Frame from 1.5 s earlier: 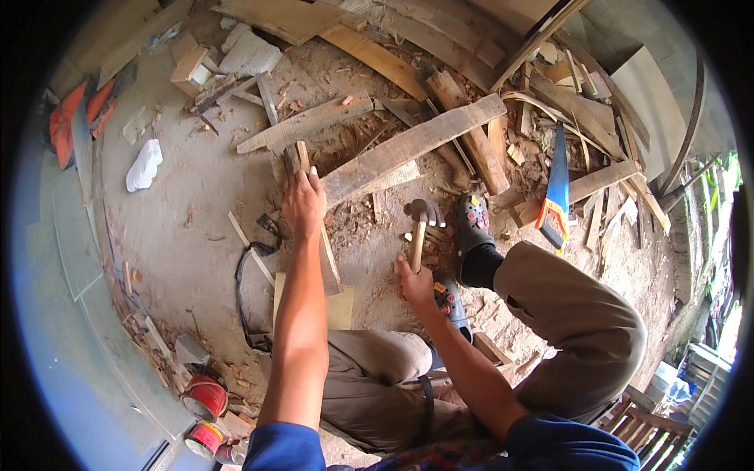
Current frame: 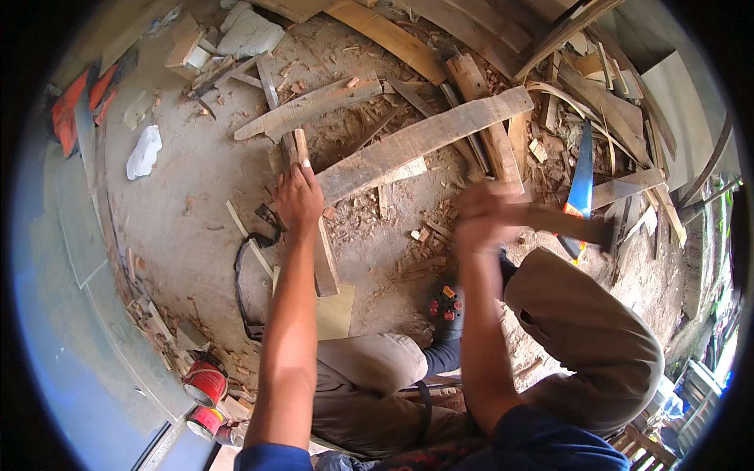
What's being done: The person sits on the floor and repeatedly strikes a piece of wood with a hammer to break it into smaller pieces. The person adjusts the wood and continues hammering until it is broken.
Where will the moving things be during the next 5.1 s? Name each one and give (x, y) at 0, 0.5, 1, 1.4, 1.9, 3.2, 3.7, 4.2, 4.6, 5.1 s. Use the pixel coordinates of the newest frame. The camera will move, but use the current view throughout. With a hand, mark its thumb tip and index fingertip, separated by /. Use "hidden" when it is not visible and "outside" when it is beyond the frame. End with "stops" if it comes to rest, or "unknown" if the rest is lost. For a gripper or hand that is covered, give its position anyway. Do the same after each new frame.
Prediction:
claw hammer with wooden handle: (554, 224) (556, 229) (512, 224) (493, 226) (563, 268) (435, 368) (457, 339) (460, 323) (452, 354) (449, 272)
long thick wooden beam: (418, 141) (418, 139) (431, 139) (418, 129) (248, 95) (308, 265) (312, 288) (401, 269) (346, 323) (307, 333)
left hand: (305, 162)/(302, 170) (305, 161)/(304, 170) (408, 133)/(383, 112) (440, 140)/(429, 91) (342, 84)/(242, 21) (178, 279)/(211, 190) (181, 307)/(207, 209) (287, 246)/(329, 164) (219, 358)/(236, 262) (204, 380)/(223, 296)
right hand: (486, 204)/(480, 215) (494, 199)/(484, 211) (472, 241)/(477, 256) (452, 252)/(454, 269) (506, 290)/(496, 309) (451, 369)/(449, 360) (481, 339)/(478, 328) (471, 335)/(475, 322) (467, 357)/(470, 344) (461, 299)/(467, 290)

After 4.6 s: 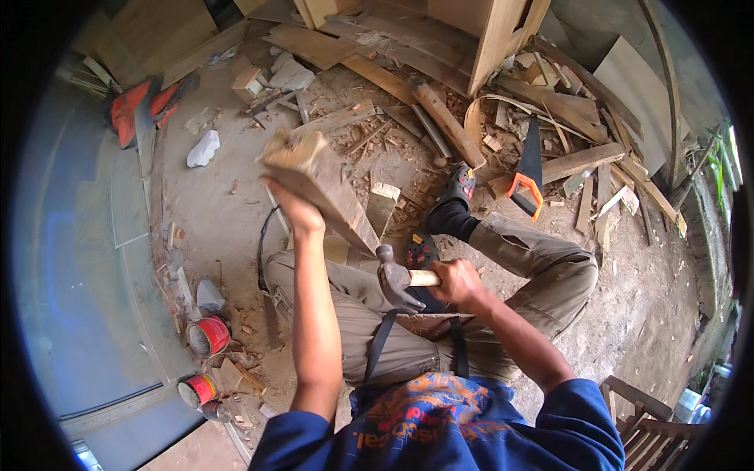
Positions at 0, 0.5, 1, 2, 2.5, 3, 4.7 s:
claw hammer with wooden handle: (416, 278) (411, 211) (421, 223) (401, 232) (373, 214) (361, 213) (340, 246)
long thick wooden beam: (324, 188) (301, 197) (325, 191) (262, 228) (256, 208) (237, 222) (219, 231)
left hand: (251, 181)/(276, 151) (229, 213)/(261, 172) (249, 186)/(271, 152) (238, 207)/(277, 210) (275, 196)/(230, 200) (237, 198)/(228, 197) (192, 220)/(199, 204)
right hand: (429, 281)/(432, 271) (422, 232)/(428, 229) (430, 238)/(434, 230) (380, 258)/(404, 252) (358, 248)/(382, 235) (346, 250)/(371, 236) (353, 262)/(347, 239)

